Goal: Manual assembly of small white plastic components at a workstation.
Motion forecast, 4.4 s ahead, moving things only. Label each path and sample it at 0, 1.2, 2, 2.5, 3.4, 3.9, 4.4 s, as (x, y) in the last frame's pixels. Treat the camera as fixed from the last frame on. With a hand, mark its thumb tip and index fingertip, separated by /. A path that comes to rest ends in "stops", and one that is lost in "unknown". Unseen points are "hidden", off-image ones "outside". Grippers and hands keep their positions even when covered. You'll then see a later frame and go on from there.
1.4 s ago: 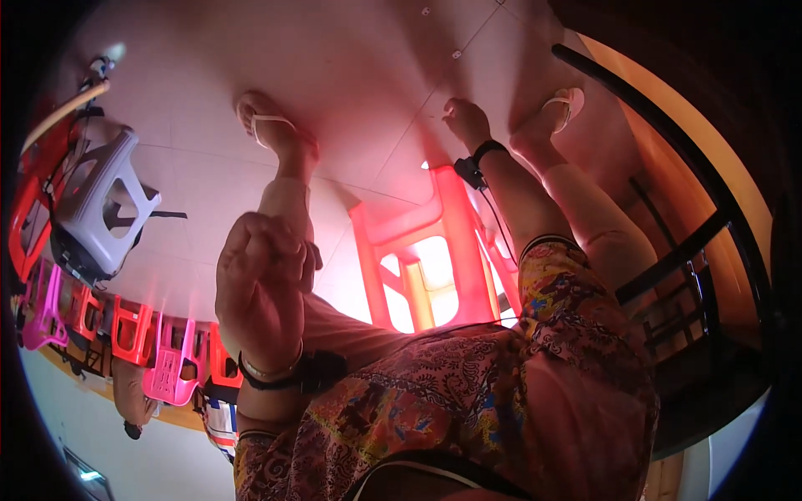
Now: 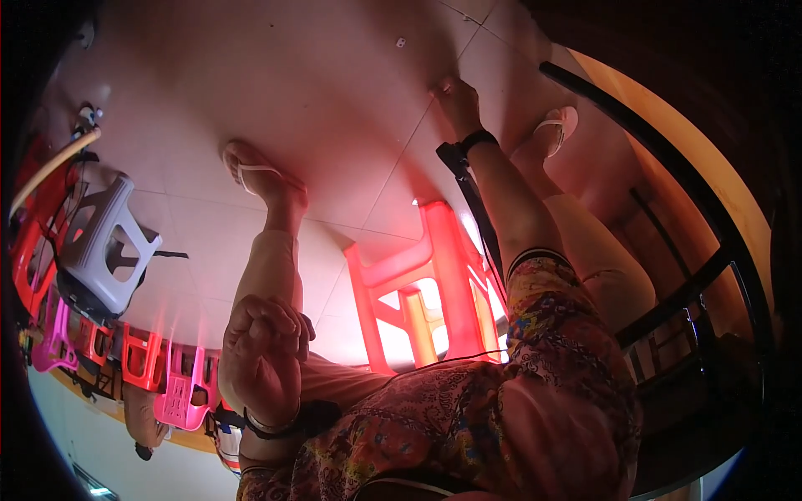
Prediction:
small white two-hole plastic insert: (401, 41) (423, 72) hidden hidden (646, 450) stops
left hand: (253, 316)/(279, 329) (259, 324)/(280, 331) (221, 361)/(245, 363) (186, 291)/(201, 300) outside (663, 470)/(657, 464) (667, 470)/(659, 464)
right hand: (432, 88)/(441, 90) (429, 76)/(431, 69) (381, 143)/(392, 138) (285, 251)/(297, 238) (656, 434)/(662, 428) (659, 441)/(667, 433) (667, 433)/(673, 428)

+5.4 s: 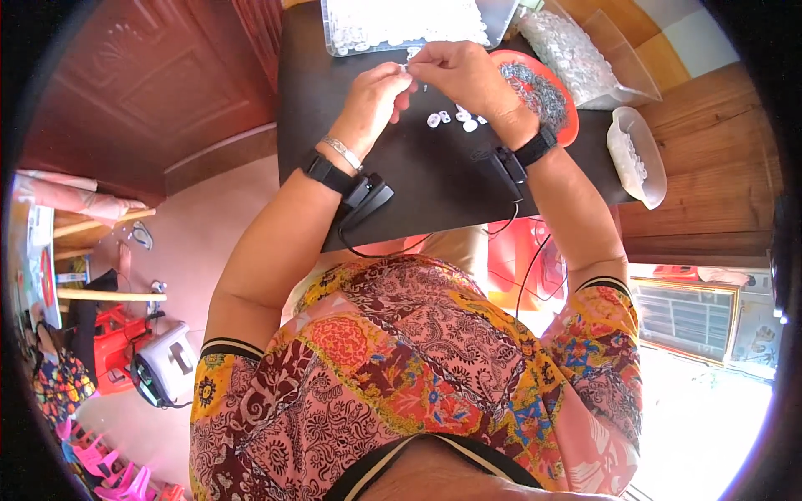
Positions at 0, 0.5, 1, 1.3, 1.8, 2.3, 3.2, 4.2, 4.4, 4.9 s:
white oval plastic cord-lock shell: (398, 99) (398, 99) (398, 99) (398, 99) (398, 99) (398, 99) (398, 99) (404, 70) (397, 71) (408, 67)
tiny metal spring: (425, 89) (425, 89) (425, 79) (425, 73) (414, 71) (412, 74) (401, 72) (396, 61) stops
left hand: (405, 73)/(414, 89) (402, 67)/(407, 83) (402, 71)/(406, 86) (404, 71)/(408, 85) (405, 76)/(406, 89) (406, 79)/(406, 92) (390, 72)/(394, 85) (386, 65)/(392, 76) stops
right hand: (417, 70)/(416, 68) (432, 72)/(425, 67) (430, 87)/(430, 82) (432, 67)/(431, 63) (423, 61)/(416, 67) (420, 64)/(413, 74) (414, 66)/(401, 65) (408, 65)/(399, 62) (412, 64)/(404, 67) (419, 66)/(406, 63)

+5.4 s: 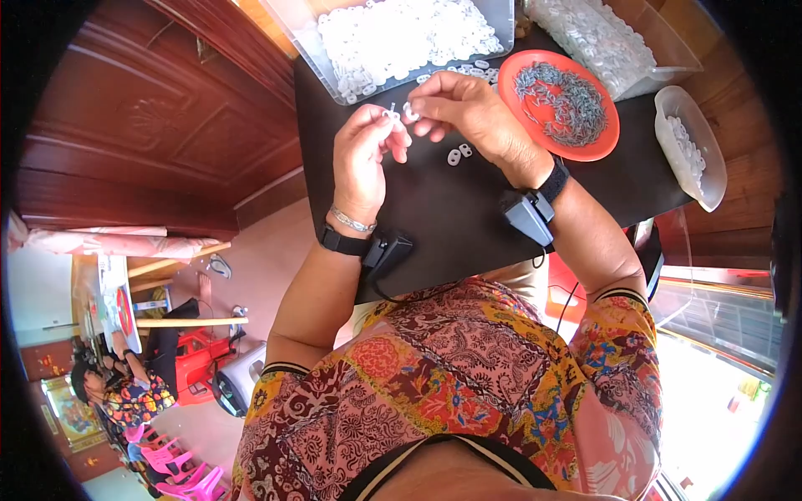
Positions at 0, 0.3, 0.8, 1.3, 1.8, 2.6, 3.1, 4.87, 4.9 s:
small white plastic cord-lock insert: (391, 115) (396, 118) (403, 122) (405, 126) (396, 126) (400, 127) (396, 126) (390, 129) (389, 130)
white oval plastic cord-lock shell: (410, 111) (410, 107) (409, 100) (404, 108) (398, 113) (399, 112) (397, 113) (389, 114) (389, 114)
left hand: (384, 117)/(397, 126) (387, 117)/(400, 126) (401, 124)/(405, 132) (400, 124)/(405, 135) (396, 124)/(404, 132) (395, 123)/(402, 134) (394, 123)/(400, 133) (384, 129)/(390, 139) (384, 128)/(390, 138)
right hand: (416, 108)/(411, 105) (415, 105)/(408, 104) (423, 96)/(417, 94) (417, 107)/(413, 104) (410, 126)/(405, 111) (411, 116)/(405, 105) (410, 122)/(404, 109) (404, 120)/(394, 111) (404, 120)/(392, 110)

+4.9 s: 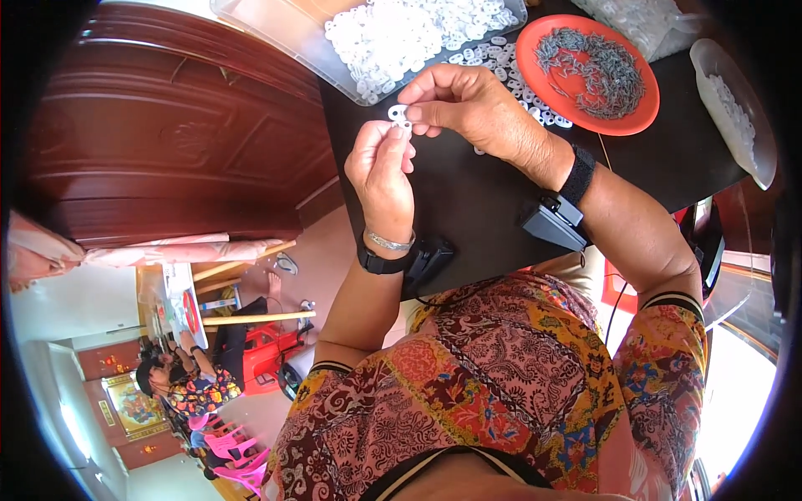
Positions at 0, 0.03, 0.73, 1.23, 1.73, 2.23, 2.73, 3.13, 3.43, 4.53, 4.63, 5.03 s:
white oval plastic cord-lock shell: (399, 113) (398, 113) (397, 116) (400, 117) (402, 120) (405, 126) (404, 128) (405, 131) (407, 131) (404, 126) (406, 121) hidden
left hand: (397, 129)/(406, 137) (397, 128)/(406, 136) (393, 128)/(403, 134) (399, 126)/(407, 136) (393, 126)/(409, 131) (390, 123)/(403, 131) (386, 125)/(403, 137) (387, 126)/(404, 138) (389, 126)/(405, 138) (384, 122)/(401, 136) (389, 119)/(405, 136) (413, 111)/(421, 128)
right hand: (414, 117)/(403, 109) (414, 117)/(401, 108) (414, 121)/(404, 115) (416, 121)/(405, 114) (414, 141)/(406, 118) (416, 148)/(402, 120) (411, 150)/(403, 128) (409, 155)/(402, 128) (410, 152)/(404, 127) (409, 143)/(396, 124) (412, 136)/(400, 118) unknown

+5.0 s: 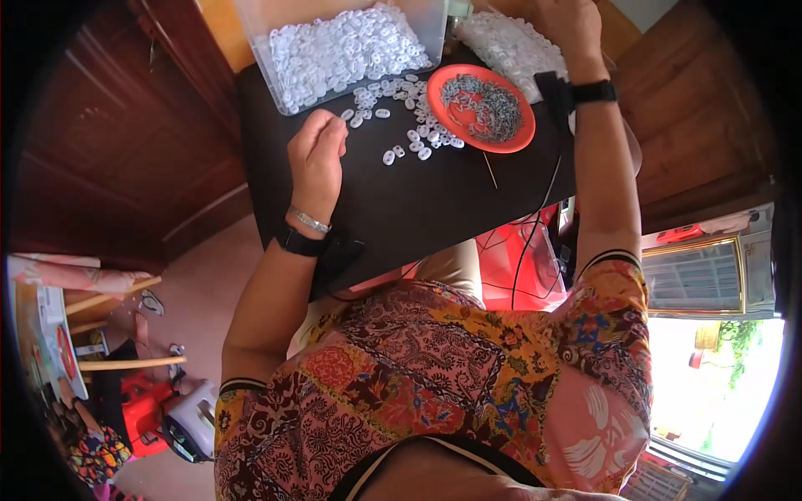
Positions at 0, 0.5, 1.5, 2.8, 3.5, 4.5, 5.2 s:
left hand: (340, 120)/(343, 136) (335, 118)/(339, 132) (327, 118)/(331, 121) (350, 131)/(353, 139) (353, 135)/(356, 147) (340, 127)/(344, 136) (343, 127)/(347, 138)
right hand: outside (415, 83)/(412, 80) (387, 132)/(386, 125) (359, 110)/(356, 114) (362, 131)/(362, 131) (458, 100)/(461, 95) (451, 92)/(453, 88)

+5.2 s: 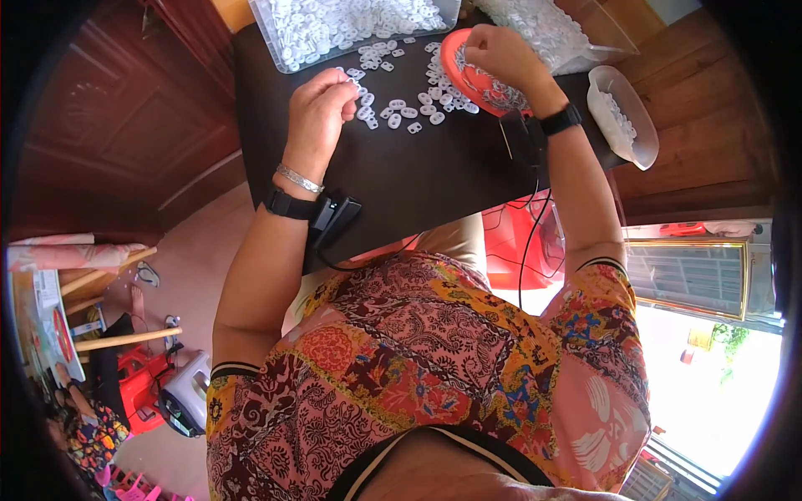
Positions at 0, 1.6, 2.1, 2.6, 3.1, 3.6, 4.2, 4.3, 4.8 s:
small white plastic cord-lock insert: (355, 85) (351, 86) (350, 88) (340, 84) (299, 72) (320, 78) (332, 81) (334, 82) (344, 88)
tiny metal spring: (466, 51) (357, 77) (354, 84) (345, 80) (333, 74) (322, 69) hidden hidden hidden
white oval plastic cord-lock shell: hidden hidden hidden hidden (332, 138) (352, 77) (355, 84) (357, 78) (359, 74)
left hand: (350, 85)/(354, 97) (351, 85)/(355, 96) (350, 88)/(356, 100) (339, 83)/(346, 88) (293, 72)/(302, 77) (309, 77)/(321, 82) (324, 82)/(336, 88) (327, 82)/(338, 90) (334, 87)/(347, 96)
right hand: (468, 57)/(470, 53) (363, 67)/(358, 78) (357, 76)/(355, 86) (356, 71)/(350, 72) (343, 139)/(330, 128) (352, 84)/(342, 78) (358, 82)/(345, 80) (362, 76)/(350, 75) (369, 73)/(357, 71)

